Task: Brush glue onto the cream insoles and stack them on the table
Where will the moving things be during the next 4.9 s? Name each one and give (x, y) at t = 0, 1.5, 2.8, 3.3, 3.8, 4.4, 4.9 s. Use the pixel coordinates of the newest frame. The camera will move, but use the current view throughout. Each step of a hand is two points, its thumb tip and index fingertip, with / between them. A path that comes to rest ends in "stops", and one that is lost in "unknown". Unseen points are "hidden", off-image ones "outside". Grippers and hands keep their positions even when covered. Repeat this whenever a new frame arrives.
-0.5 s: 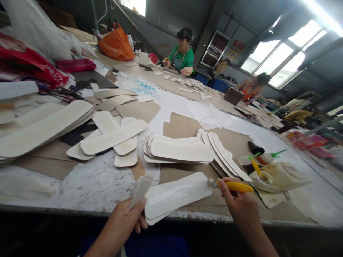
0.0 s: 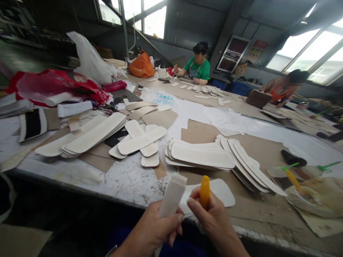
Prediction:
yellow-handled glue brush: (205, 194) (177, 191) (224, 188) (228, 187) (252, 203) (258, 218) (278, 230)
bundle of translucent strips: (171, 200) (159, 195) (164, 194) (164, 193) (162, 193) (155, 193) (156, 191)
cream insole: (210, 195) (210, 195) (200, 202) (200, 201) (204, 201) (205, 207) (215, 206)
cream insole: hidden (181, 217) (195, 215) (196, 214) (208, 186) stops
single translucent strip: hidden (208, 216) (197, 201) (197, 201) (203, 202) (204, 207) (214, 206)
left hand: (187, 212)/(182, 223) (170, 199)/(164, 217) (176, 203)/(163, 219) (175, 202)/(164, 218) (174, 202)/(165, 215) (170, 200)/(161, 215) (171, 196)/(163, 207)
right hand: (191, 199)/(194, 203) (176, 200)/(180, 199) (226, 192)/(228, 192) (227, 191)/(230, 190) (237, 196)/(242, 206) (242, 205)/(243, 215) (265, 210)/(265, 222)

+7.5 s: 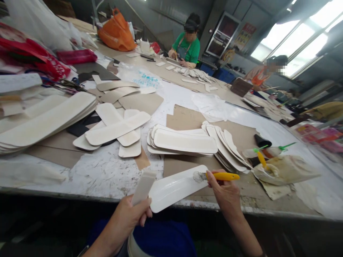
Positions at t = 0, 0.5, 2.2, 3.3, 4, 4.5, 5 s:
yellow-handled glue brush: (217, 176) (224, 178) (222, 187) (162, 181) (215, 176) (204, 171) (208, 168)
bundle of translucent strips: (143, 189) (145, 189) (138, 205) (141, 186) (144, 185) stops
cream insole: (178, 188) (181, 188) (187, 184) (187, 184) (183, 187) stops
single translucent strip: hidden hidden (212, 205) (189, 199) (182, 189) (179, 188) (180, 187)
left hand: (153, 197)/(150, 216) (153, 197)/(151, 215) (156, 213)/(150, 220) (154, 193)/(147, 209) stops
right hand: (209, 173)/(210, 175) (216, 174)/(217, 175) (204, 184)/(206, 188) (164, 190)/(166, 187) (211, 179)/(209, 179) (204, 176)/(206, 175) (207, 175)/(209, 173)

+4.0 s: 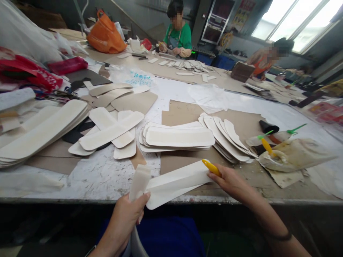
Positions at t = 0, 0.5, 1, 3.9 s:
yellow-handled glue brush: (214, 169) (203, 165) (207, 162) hidden
cream insole: (178, 183) (177, 184) (179, 183) (138, 126)
single translucent strip: (179, 185) (176, 184) (177, 183) (144, 127)
right hand: (209, 173)/(209, 173) (203, 170)/(206, 168) (206, 169)/(209, 166) (140, 115)/(142, 118)

